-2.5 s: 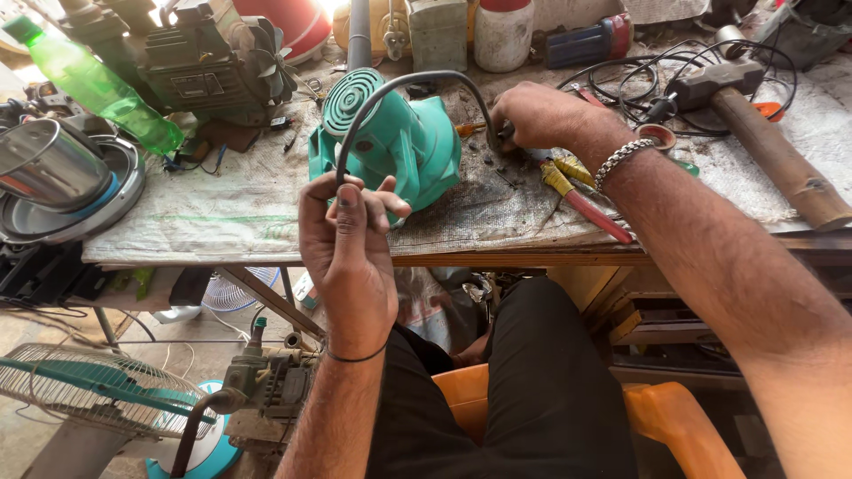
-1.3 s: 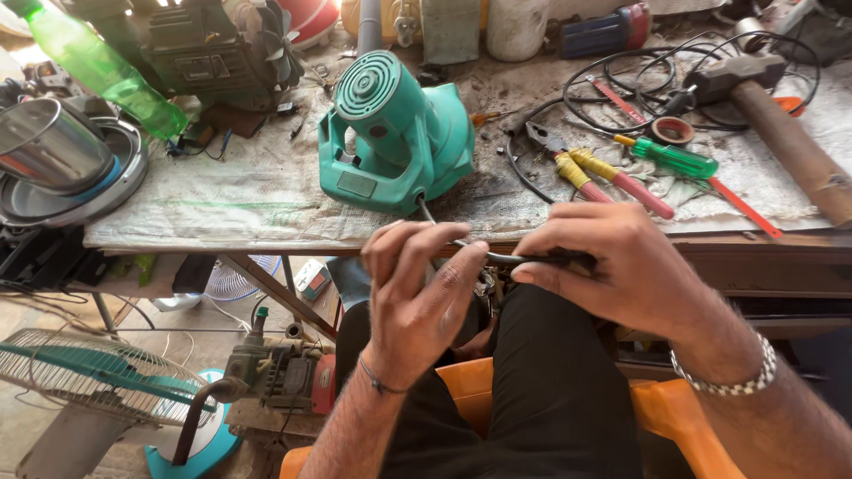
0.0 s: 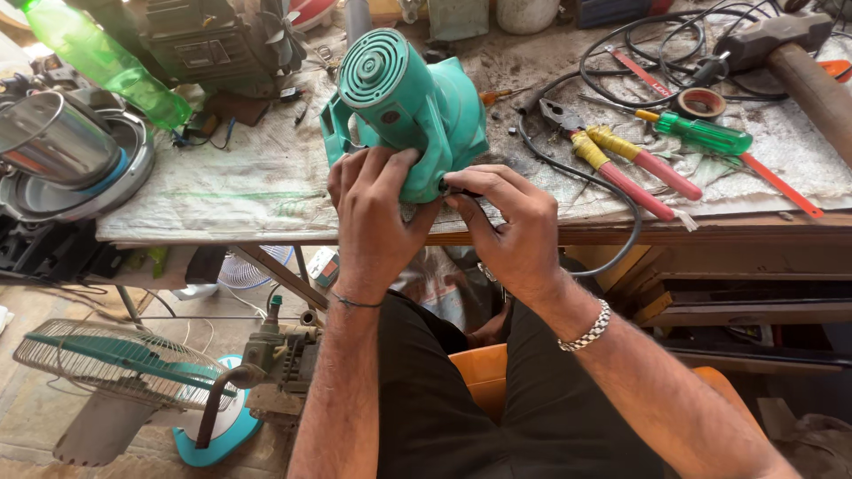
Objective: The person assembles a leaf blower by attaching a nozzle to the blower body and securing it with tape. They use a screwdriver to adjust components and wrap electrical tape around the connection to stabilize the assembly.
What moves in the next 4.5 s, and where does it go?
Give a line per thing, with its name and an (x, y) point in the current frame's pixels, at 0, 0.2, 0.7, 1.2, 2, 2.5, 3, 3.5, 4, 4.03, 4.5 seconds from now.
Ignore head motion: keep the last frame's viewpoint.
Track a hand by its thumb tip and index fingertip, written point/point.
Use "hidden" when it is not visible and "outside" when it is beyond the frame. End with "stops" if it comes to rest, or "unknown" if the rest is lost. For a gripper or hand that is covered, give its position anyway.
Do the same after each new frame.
left hand: (438, 196)/(415, 153) (439, 199)/(417, 154) (439, 202)/(420, 158) (441, 202)/(420, 159) (444, 201)/(423, 156) (449, 204)/(426, 154) (444, 203)/(422, 153) (442, 199)/(423, 154) (465, 207)/(431, 157) (465, 208)/(432, 157) (457, 211)/(431, 156)

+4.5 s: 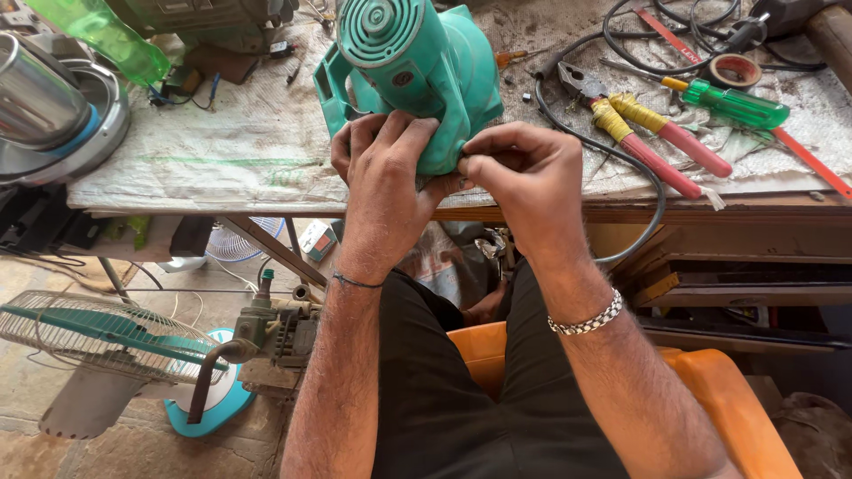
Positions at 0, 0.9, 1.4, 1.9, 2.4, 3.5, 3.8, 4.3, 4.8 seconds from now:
small orange screwdriver: (514, 56) (514, 56) (514, 56) (514, 56) (514, 56) (514, 56) (491, 52) (653, 3) (527, 184)
left hand: (462, 184)/(436, 124) (463, 186)/(440, 127) (455, 189)/(437, 130) (449, 179)/(438, 129) (454, 177)/(437, 134) (425, 161)/(412, 129) (421, 164)/(411, 122) stops
right hand: (468, 162)/(468, 150) (472, 172)/(473, 158) (471, 172)/(473, 156) (472, 169)/(476, 155) (473, 183)/(472, 165) (550, 92)/(538, 78) (493, 62)/(489, 50) (572, 69)/(576, 51) (495, 207)/(483, 170)

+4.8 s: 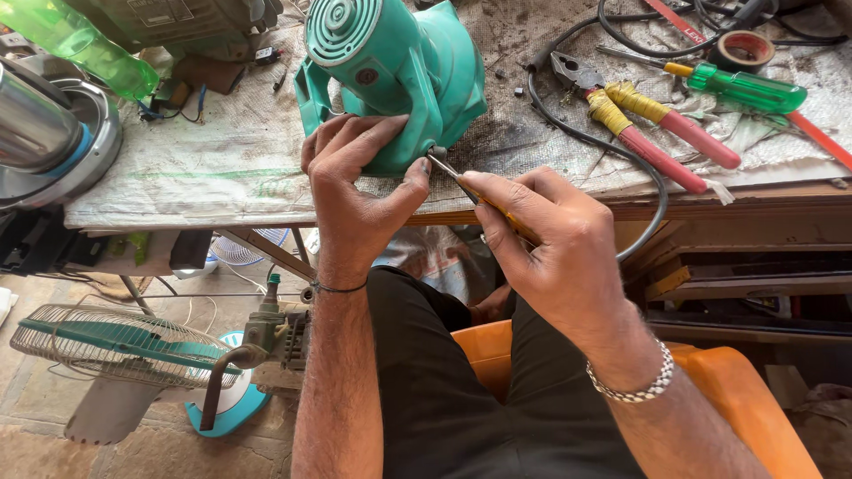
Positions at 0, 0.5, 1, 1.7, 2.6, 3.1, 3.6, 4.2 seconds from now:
small orange screwdriver: (493, 206) (493, 208) (499, 211) (465, 210) (508, 210) (489, 205) (467, 183) (470, 203)
left hand: (419, 169)/(405, 124) (423, 169)/(410, 122) (437, 178)/(416, 127) (436, 173)/(416, 125) (435, 175)/(410, 124) (441, 171)/(413, 126) (434, 169)/(409, 122) (433, 172)/(410, 126)

